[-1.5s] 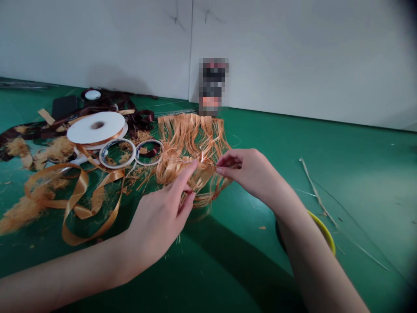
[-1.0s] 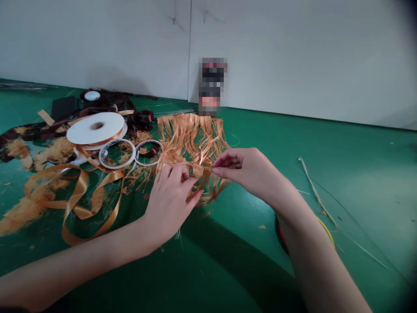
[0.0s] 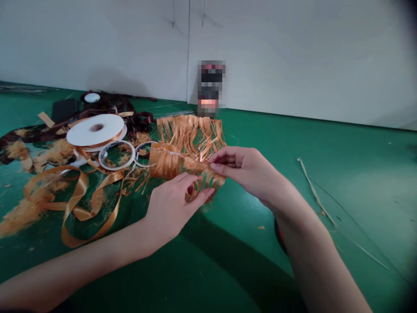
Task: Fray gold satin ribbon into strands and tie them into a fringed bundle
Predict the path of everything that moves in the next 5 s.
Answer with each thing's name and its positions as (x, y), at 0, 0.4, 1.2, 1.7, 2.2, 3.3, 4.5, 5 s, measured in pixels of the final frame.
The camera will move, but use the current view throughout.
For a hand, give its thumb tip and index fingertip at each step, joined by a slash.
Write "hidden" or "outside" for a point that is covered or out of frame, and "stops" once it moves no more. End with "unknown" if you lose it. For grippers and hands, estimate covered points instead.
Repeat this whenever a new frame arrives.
gold ribbon fringe bundle: (182, 167) (180, 170) (185, 187) (183, 194) (179, 192) (180, 193) stops
left hand: (209, 189)/(199, 183) (207, 191)/(196, 206) (176, 200)/(177, 203) (195, 164)/(191, 172) (201, 179)/(198, 186) (204, 187)/(215, 181) (207, 187)/(217, 191) (210, 182)/(212, 190)
right hand: (210, 167)/(208, 167) (209, 173)/(207, 170) (208, 183)/(205, 180) (211, 189)/(207, 192) (210, 184)/(203, 180) (218, 169)/(213, 170) (213, 183)/(213, 174) (220, 190)/(212, 180)

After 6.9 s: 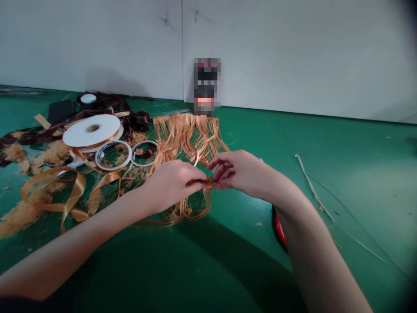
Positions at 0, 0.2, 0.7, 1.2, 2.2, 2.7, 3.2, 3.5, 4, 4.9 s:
gold ribbon fringe bundle: (182, 200) (183, 200) (183, 195) (183, 196) (182, 199) (178, 188) (174, 170) (181, 175) (183, 141) (199, 139)
left hand: (205, 183)/(208, 185) (204, 181)/(202, 187) (207, 169)/(203, 182) (209, 186)/(209, 189) (212, 188)/(207, 193) (191, 150)/(198, 157) unknown
right hand: (216, 186)/(209, 174) (218, 186)/(208, 172) (215, 186)/(207, 170) (214, 186)/(208, 171) (218, 182)/(207, 175) (219, 178)/(214, 177) (228, 161)/(225, 164) (235, 157)/(229, 158) (242, 145)/(238, 145) (240, 152)/(231, 145)

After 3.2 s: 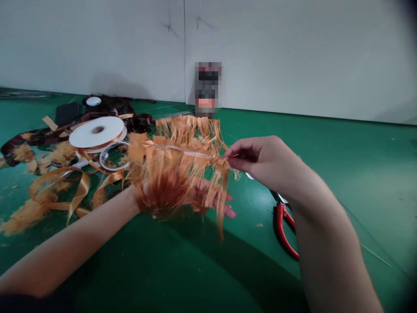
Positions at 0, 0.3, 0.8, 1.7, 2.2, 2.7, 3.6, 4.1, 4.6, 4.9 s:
gold ribbon fringe bundle: (176, 170) (183, 176) (185, 143) (200, 141) (202, 142) (201, 146) stops
single frayed gold ribbon piece: hidden hidden (177, 186) (177, 186) (177, 186) (177, 186) (177, 186) (185, 185) (193, 182) (188, 184)
white tape backing strip: hidden hidden hidden hidden (186, 155) (129, 121) (111, 145) (100, 158) stops
right hand: (229, 162)/(226, 164) (236, 159)/(230, 159) (243, 147)/(238, 146) (241, 154)/(232, 147) (243, 155)/(237, 147) (239, 155)/(235, 154) (188, 208)/(186, 194) (200, 197)/(199, 195) (207, 190)/(213, 180) (206, 188)/(204, 180)

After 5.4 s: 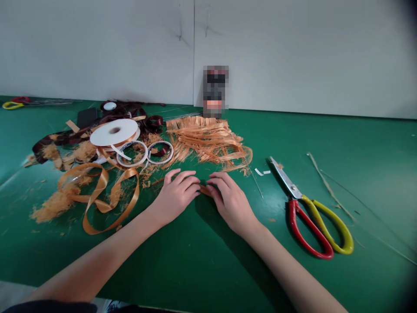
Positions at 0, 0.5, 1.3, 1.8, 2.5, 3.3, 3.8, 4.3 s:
single frayed gold ribbon piece: (203, 189) (202, 192) (211, 172) (214, 174) (217, 173) stops
long gold satin ribbon: (98, 191) (98, 191) (98, 191) (98, 191) (97, 189) (147, 188) (144, 192) (153, 193)
left hand: (198, 190)/(200, 189) (199, 190)/(204, 187) (166, 162)/(169, 160) (220, 255)/(227, 215) (144, 179)/(152, 164) (114, 176)/(121, 166) (115, 183)/(129, 178) (147, 187)/(150, 190)
right hand: (210, 187)/(207, 184) (206, 192)/(206, 195) (234, 175)/(239, 170) (239, 173)/(240, 172) (249, 169)/(253, 165) (237, 173)/(237, 172) (198, 191)/(188, 182) (214, 192)/(203, 195)

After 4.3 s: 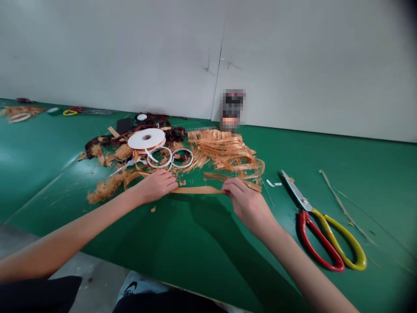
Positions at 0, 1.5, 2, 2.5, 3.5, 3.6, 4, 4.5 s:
red and yellow scissors: (309, 212) (312, 215) (319, 216) (307, 229) (232, 257) (232, 255) (227, 249) (223, 248)
long gold satin ribbon: (179, 190) (161, 185) (161, 186) (160, 192) (157, 194) (158, 192) (158, 194) (158, 197)
left hand: (174, 185)/(174, 188) (185, 222)/(199, 205) (171, 211)/(188, 202) (189, 215)/(195, 202) (193, 221)/(201, 202) (198, 223)/(205, 201) (200, 222)/(205, 203) (201, 226)/(207, 209)
right hand: (232, 193)/(223, 195) (308, 224)/(321, 228) (315, 220)/(325, 230) (307, 229)/(278, 237) (244, 253)/(223, 294) (243, 246)/(224, 292) (237, 241)/(223, 286) (224, 240)/(218, 282)

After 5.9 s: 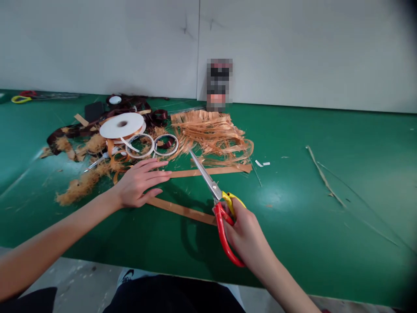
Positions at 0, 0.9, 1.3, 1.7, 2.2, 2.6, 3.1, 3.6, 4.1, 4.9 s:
red and yellow scissors: (222, 202) (266, 196) (289, 183) (241, 218) (189, 240) (184, 236) (175, 227) (180, 223) (244, 191) (275, 163)
long gold satin ribbon: (153, 201) (134, 172) (131, 173) (129, 169) (122, 169) (124, 169) (123, 171) (123, 172) (116, 162) (116, 162)
cut gold ribbon strip: hidden hidden hidden hidden hidden hidden (211, 185) (211, 185) (210, 179) (219, 170)
left hand: (163, 188)/(176, 179) (158, 194)/(171, 188) (156, 197)/(170, 192) (148, 197)/(160, 192) (143, 195)/(152, 194) (139, 193)/(149, 197) (137, 201)/(150, 203) (138, 195)/(148, 198) (166, 172)/(168, 168) (187, 160)/(190, 161)
right hand: (218, 213)/(224, 216) (256, 205)/(248, 201) (272, 186)/(260, 198) (271, 214)/(238, 259) (206, 223)/(191, 297) (202, 216)/(181, 289) (198, 208)/(173, 267) (182, 218)/(184, 256) (234, 200)/(239, 213) (254, 153)/(265, 156)

